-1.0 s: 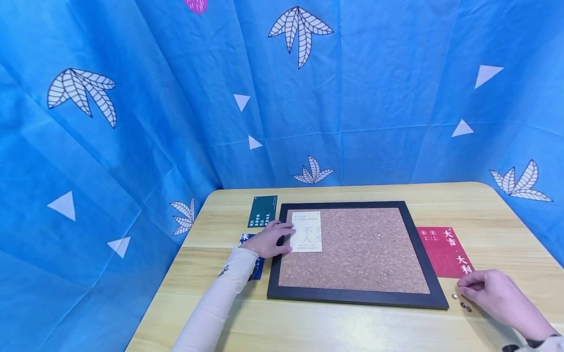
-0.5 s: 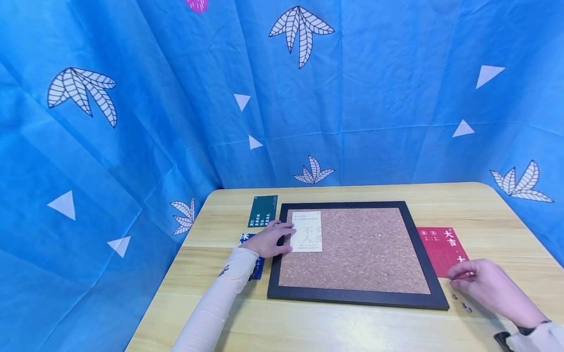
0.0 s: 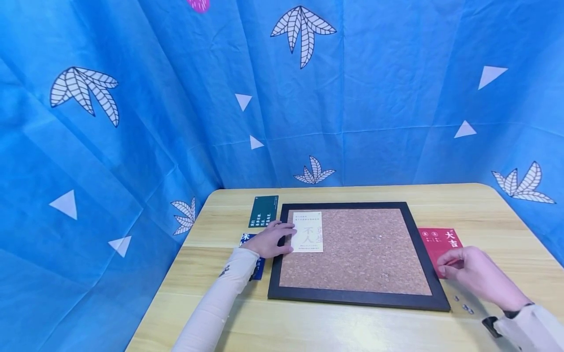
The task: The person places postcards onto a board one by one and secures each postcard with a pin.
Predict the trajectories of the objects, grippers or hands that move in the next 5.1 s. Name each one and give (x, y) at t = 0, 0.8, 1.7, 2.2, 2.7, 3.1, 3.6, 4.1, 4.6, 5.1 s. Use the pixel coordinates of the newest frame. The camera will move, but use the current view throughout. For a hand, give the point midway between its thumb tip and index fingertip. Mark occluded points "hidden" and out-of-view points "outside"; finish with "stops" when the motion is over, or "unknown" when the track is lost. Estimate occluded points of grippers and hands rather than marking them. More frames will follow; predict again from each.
silver thumbtack: (439, 267) (420, 243) (399, 227) (384, 216) (363, 209) (352, 205) (342, 204) hidden hidden hidden
right hand: (437, 270) (419, 247) (396, 231) (381, 219) (361, 210) (350, 206) (338, 205) (336, 208) (332, 209) (327, 211)

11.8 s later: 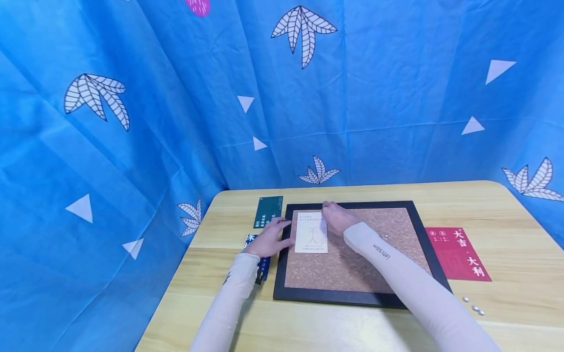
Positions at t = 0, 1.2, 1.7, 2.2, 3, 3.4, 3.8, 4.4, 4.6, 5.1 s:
right hand: (324, 218) (324, 210) (343, 204) (366, 203) (412, 213) (446, 231) (461, 241) (464, 253) (465, 254) (468, 254)

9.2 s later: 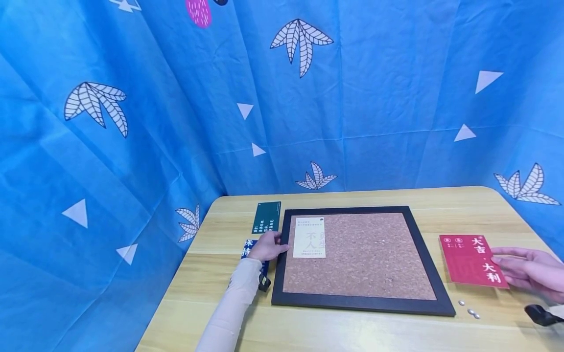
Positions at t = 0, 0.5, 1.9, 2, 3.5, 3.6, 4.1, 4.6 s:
red postcard with white Chinese characters: hidden (463, 252) (425, 232) (422, 230) (383, 222) (382, 221) (371, 222) (364, 226)

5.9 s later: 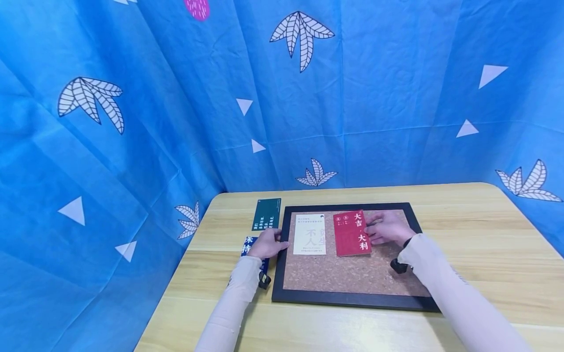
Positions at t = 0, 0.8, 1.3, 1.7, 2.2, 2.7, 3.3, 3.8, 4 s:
left hand: (281, 238) (281, 237) (281, 237) (281, 237) (281, 237) (281, 237) (282, 235) (308, 225) (320, 231)

